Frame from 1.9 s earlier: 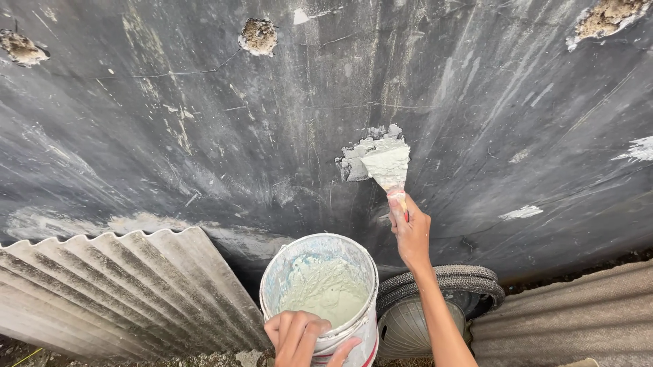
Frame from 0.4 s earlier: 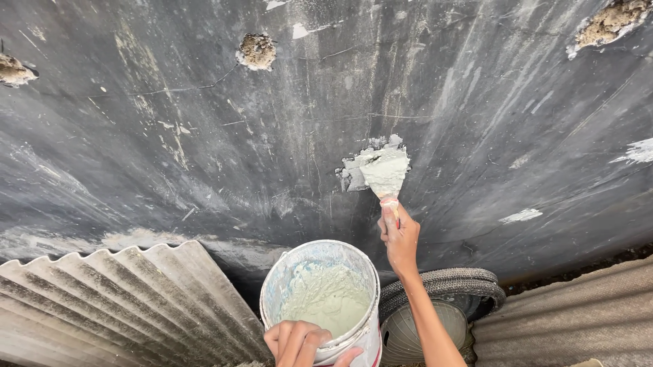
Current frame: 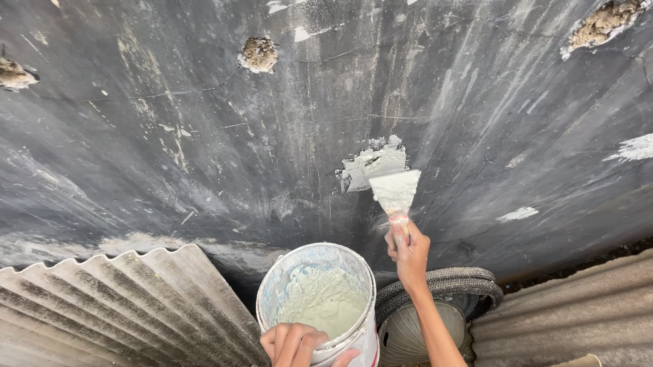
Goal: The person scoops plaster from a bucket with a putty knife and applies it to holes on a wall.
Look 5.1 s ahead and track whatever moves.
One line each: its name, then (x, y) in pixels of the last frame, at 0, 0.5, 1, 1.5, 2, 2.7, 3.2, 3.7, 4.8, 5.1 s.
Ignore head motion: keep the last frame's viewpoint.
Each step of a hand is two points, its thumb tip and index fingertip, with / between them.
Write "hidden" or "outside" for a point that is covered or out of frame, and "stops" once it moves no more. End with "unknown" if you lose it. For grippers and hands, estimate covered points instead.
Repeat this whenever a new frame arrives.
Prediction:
white plaster bucket: (318, 303) (317, 294) (312, 293) (306, 291) (296, 295) (316, 294) (310, 304) (316, 304) (309, 297) (291, 298)
red-handled putty knife: (398, 208) (386, 204) (388, 193) (387, 227) (383, 194) (392, 196) (394, 205) (387, 196) (398, 212) (393, 208)
left hand: (356, 352)/(324, 339) (355, 348)/(328, 334) (350, 340)/(320, 327) (342, 339)/(312, 329) (331, 347)/(301, 335) (343, 342)/(319, 336) (320, 352)/(312, 349) (317, 354)/(315, 356) (305, 346)/(303, 349) (309, 348)/(300, 344)
right hand: (395, 221)/(385, 221) (387, 218)/(378, 221) (387, 203)/(379, 207) (398, 235)/(385, 231) (386, 206)/(383, 210) (394, 209)/(397, 219) (398, 220)/(395, 222) (388, 208)/(389, 216) (393, 228)/(391, 224) (395, 232)/(381, 225)

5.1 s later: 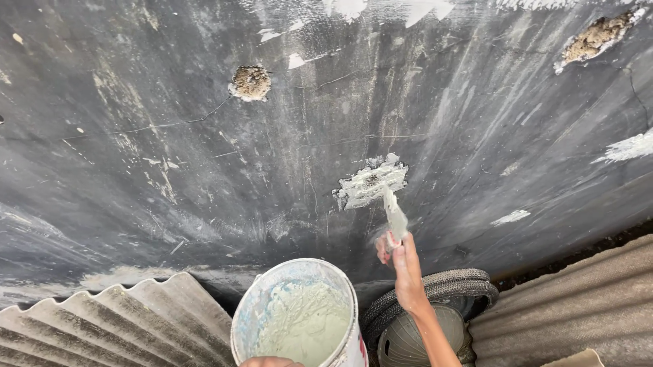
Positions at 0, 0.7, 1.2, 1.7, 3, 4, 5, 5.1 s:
white plaster bucket: (297, 317) (296, 315) (304, 315) (303, 318) (299, 316) (302, 323) (324, 323) (341, 326)
red-handled putty knife: (395, 219) (375, 214) (381, 231) (381, 212) (382, 205) (388, 200) (419, 261) (413, 281)
left hand: outside/(309, 364) outside/(306, 357) outside/(312, 357) outside/(312, 362) outside/(311, 357) outside outside outside
right hand: (399, 244)/(384, 237) (372, 232)/(375, 225) (379, 246)/(378, 243) (379, 226)/(378, 225) (378, 219)/(378, 219) (384, 212)/(383, 210) (412, 290)/(412, 282) (406, 318)/(410, 299)

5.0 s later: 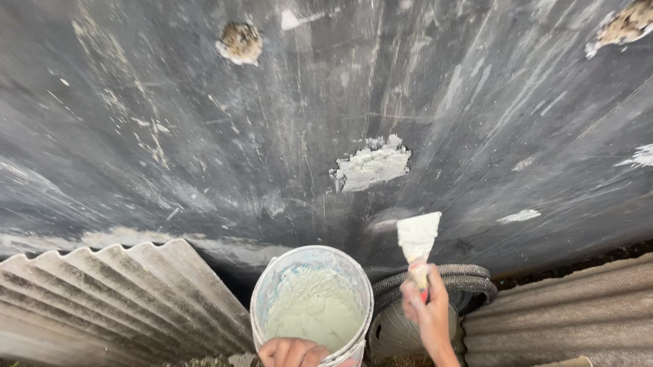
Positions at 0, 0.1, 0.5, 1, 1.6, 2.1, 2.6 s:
white plaster bucket: (312, 305) (330, 310) (363, 334) outside outside outside outside
red-handled putty knife: (417, 252) (409, 272) (427, 284) (424, 308) outside outside (352, 358)
left hand: (350, 359)/(323, 351) (363, 364)/(337, 361) outside outside outside outside outside
right hand: (406, 282)/(407, 273) (396, 309)/(403, 291) (409, 341)/(418, 301) (421, 354)/(425, 337) outside outside outside/(376, 362)

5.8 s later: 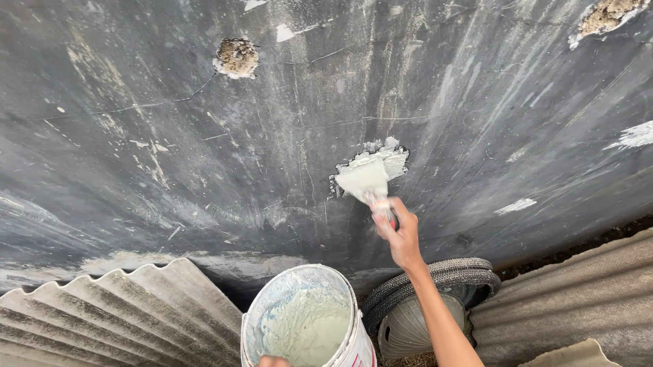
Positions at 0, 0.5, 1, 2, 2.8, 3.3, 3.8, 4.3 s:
white plaster bucket: hidden hidden hidden (307, 322) (301, 311) (296, 303) (303, 301) (300, 298)
red-handled putty knife: (373, 197) (377, 214) (372, 199) (380, 200) (380, 228) (373, 185) (383, 210) (375, 201)
right hand: (377, 215)/(376, 211) (384, 232)/(385, 227) (379, 215)/(381, 216) (392, 216)/(395, 210) (382, 241)/(375, 242) (372, 199)/(368, 199) (381, 220)/(374, 219) (377, 216)/(370, 234)

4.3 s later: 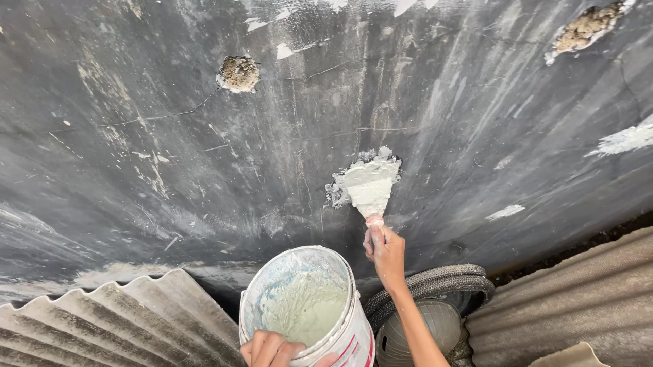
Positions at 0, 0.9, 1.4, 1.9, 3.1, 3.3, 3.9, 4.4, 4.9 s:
white plaster bucket: (302, 308) (289, 311) (274, 299) (291, 316) (317, 347) (304, 340) (281, 327) (282, 323) (289, 321)
red-handled putty knife: (372, 211) (349, 209) (352, 218) (358, 200) (361, 189) (358, 173) (360, 195) (361, 216) (360, 196)
left hand: (333, 353)/(303, 348) (289, 365)/(284, 360) (313, 349)/(287, 339) (324, 354)/(304, 349) outside outside outside/(286, 365) outside/(288, 359) (322, 365)/(294, 360)
right hand: (375, 225)/(369, 244) (352, 222)/(351, 218) (354, 229)/(350, 229) (359, 210)/(354, 213) (355, 209)/(362, 198) (354, 196)/(363, 191) (352, 212)/(370, 207) (357, 233)/(366, 228) (356, 214)/(369, 207)

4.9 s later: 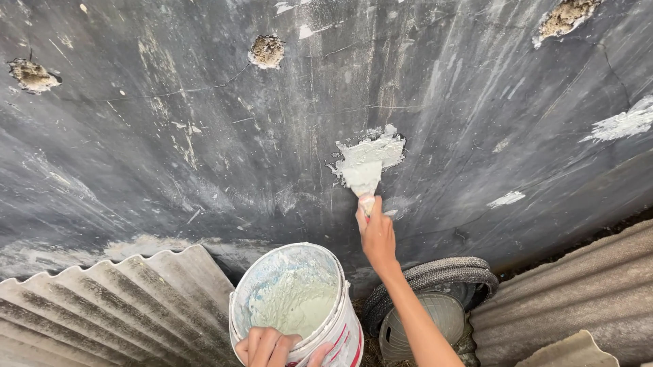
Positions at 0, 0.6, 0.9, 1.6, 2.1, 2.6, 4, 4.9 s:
white plaster bucket: (295, 305) (323, 312) (354, 328) outside outside (353, 360) (339, 349) (349, 332)
red-handled putty knife: (364, 191) (400, 254) (399, 270) (414, 307) (409, 317) (356, 349) (334, 344) (337, 327)
left hand: (325, 348)/(299, 342) (364, 359)/(342, 357) outside outside outside (311, 365)/(309, 358) (300, 364)/(299, 354) (314, 349)/(304, 327)
right hand: (360, 208)/(373, 201) (391, 284)/(389, 278) (396, 318)/(393, 285) (419, 358)/(411, 321) (426, 332)/(431, 325) (365, 360)/(376, 350) (335, 352)/(354, 360) (331, 328)/(341, 331)

